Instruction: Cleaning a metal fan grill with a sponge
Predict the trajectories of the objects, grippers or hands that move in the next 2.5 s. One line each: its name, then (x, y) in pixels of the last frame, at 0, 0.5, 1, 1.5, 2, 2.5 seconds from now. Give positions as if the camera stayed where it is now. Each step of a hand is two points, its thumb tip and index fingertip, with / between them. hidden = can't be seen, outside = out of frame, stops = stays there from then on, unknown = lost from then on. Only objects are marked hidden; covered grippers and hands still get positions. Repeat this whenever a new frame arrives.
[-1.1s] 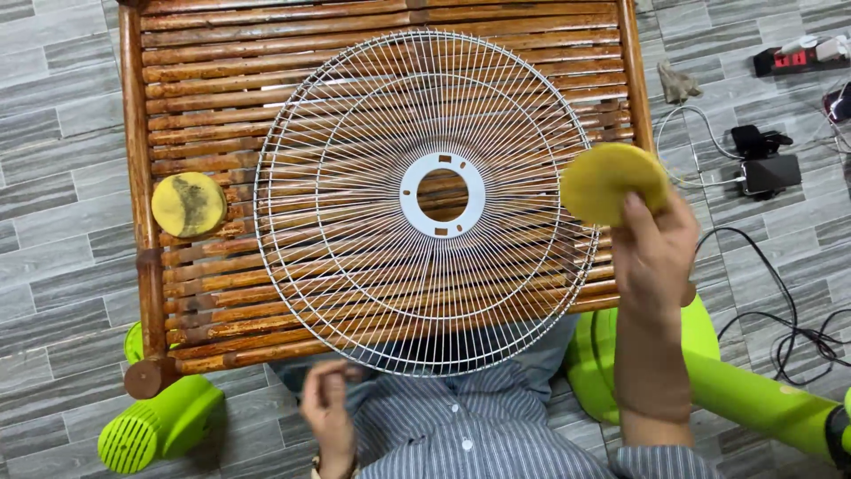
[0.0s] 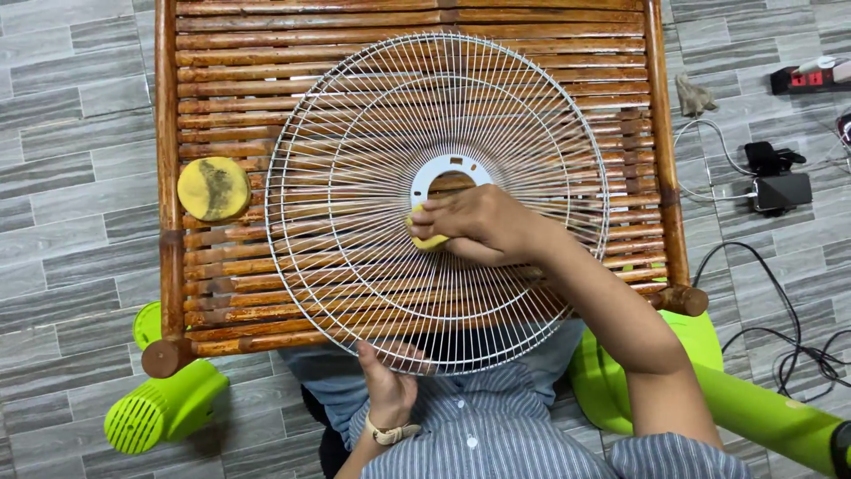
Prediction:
clean round yellow sponge: (428, 226) (507, 210) (422, 202) (494, 216) (474, 279) (455, 175)
white metal fan grill: (451, 196) (457, 200) (452, 201) (466, 216) stops
left hand: (356, 348)/(400, 352) (355, 347)/(391, 349) (345, 350)/(383, 360) (345, 348)/(375, 355) (349, 348)/(374, 366) (350, 349)/(377, 367)
right hand: (446, 242)/(425, 239) (505, 205)/(514, 222) (436, 227)/(413, 206) (494, 223)/(500, 211) (474, 297)/(465, 285) (442, 204)/(437, 170)

